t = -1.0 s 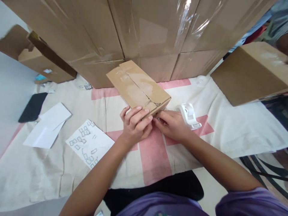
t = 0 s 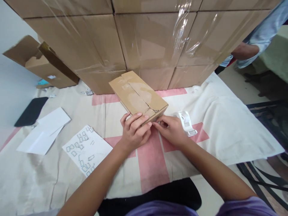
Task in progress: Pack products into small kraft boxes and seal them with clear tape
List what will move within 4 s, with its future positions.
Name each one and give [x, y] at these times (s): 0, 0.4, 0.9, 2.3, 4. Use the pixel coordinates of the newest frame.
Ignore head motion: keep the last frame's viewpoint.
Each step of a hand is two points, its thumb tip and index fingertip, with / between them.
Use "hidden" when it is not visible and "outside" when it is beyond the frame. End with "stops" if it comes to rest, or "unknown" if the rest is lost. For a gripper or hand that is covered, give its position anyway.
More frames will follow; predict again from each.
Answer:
left hand: [147, 125]/[151, 127] [147, 126]/[151, 127] [146, 125]/[149, 124] [167, 171]/[170, 168] [34, 70]/[35, 72]
right hand: [153, 123]/[159, 127] [156, 122]/[157, 126] [162, 113]/[161, 107] unknown

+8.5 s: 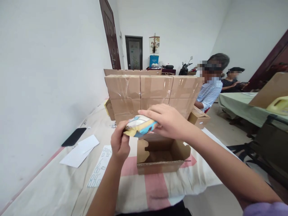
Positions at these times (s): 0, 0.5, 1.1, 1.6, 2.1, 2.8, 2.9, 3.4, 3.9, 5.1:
small kraft box: [162, 155] [157, 154] [156, 154] [158, 155] [157, 153] [157, 155] [158, 154] [150, 145] [146, 147] [146, 147]
blue snack bag: [141, 126] [155, 141] [148, 153] [145, 141] stops
left hand: [125, 133]/[125, 123] [140, 154]/[146, 148] [127, 150]/[135, 146] [140, 147]/[137, 133] [141, 147]/[138, 135] [139, 144]/[139, 143] [142, 145]/[143, 144] [153, 151]/[155, 141] [172, 171]/[178, 167] [181, 157]/[176, 141]
right hand: [151, 126]/[141, 110] [161, 142]/[158, 139] [156, 155]/[154, 149] [190, 156]/[174, 144] [177, 149]/[178, 144] [175, 151]/[177, 140] [174, 151]/[176, 140] [188, 147]/[185, 148] [187, 148]/[183, 148] [179, 149]/[186, 152]

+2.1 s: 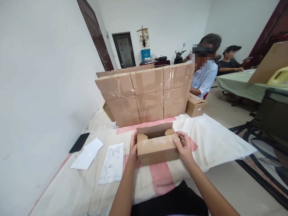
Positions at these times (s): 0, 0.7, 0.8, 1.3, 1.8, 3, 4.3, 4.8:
small kraft box: [157, 145] [158, 146] [159, 146] [151, 138] [146, 140] stops
left hand: [141, 142]/[138, 131] [139, 139]/[139, 138] [141, 140]/[143, 139] [153, 144]/[154, 134] [174, 159]/[179, 155] [182, 146]/[176, 132] stops
right hand: [175, 139]/[177, 133] [174, 140]/[175, 130] [174, 141]/[175, 130] [188, 135]/[185, 136] [186, 136]/[183, 137] [179, 138]/[186, 140] [185, 147]/[192, 150] [186, 147]/[193, 151]

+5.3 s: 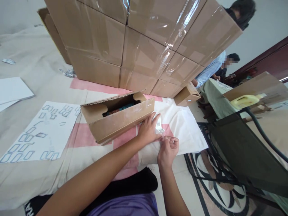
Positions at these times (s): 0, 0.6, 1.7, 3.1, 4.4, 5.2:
right hand: [166, 137]/[171, 141] [163, 136]/[168, 139] [162, 136]/[166, 138] [162, 136]/[165, 139] [160, 136]/[165, 138] [165, 127]/[176, 127]

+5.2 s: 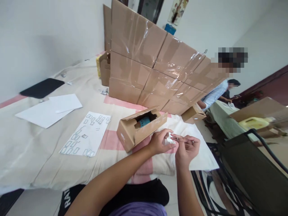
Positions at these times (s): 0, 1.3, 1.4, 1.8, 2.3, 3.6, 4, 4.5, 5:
small kraft box: [140, 128] [138, 124] [139, 124] [140, 126] [138, 126] [145, 122] stops
strip of clear tape: [176, 139] [143, 129] [141, 128] [136, 125] [135, 126] [143, 122] stops
left hand: [178, 146]/[174, 133] [155, 142]/[157, 143] [147, 138]/[148, 139] [131, 126]/[127, 124] [130, 126]/[124, 110] [83, 153]/[88, 150] [92, 156]/[94, 150] [87, 154]/[88, 155] [85, 154]/[86, 153]
right hand: [179, 138]/[188, 140] [157, 121]/[153, 118] stops

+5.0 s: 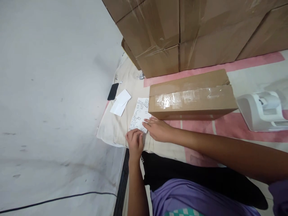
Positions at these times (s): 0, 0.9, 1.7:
left hand: [140, 134]/[142, 133] [132, 130]/[137, 129] [132, 130]/[134, 131]

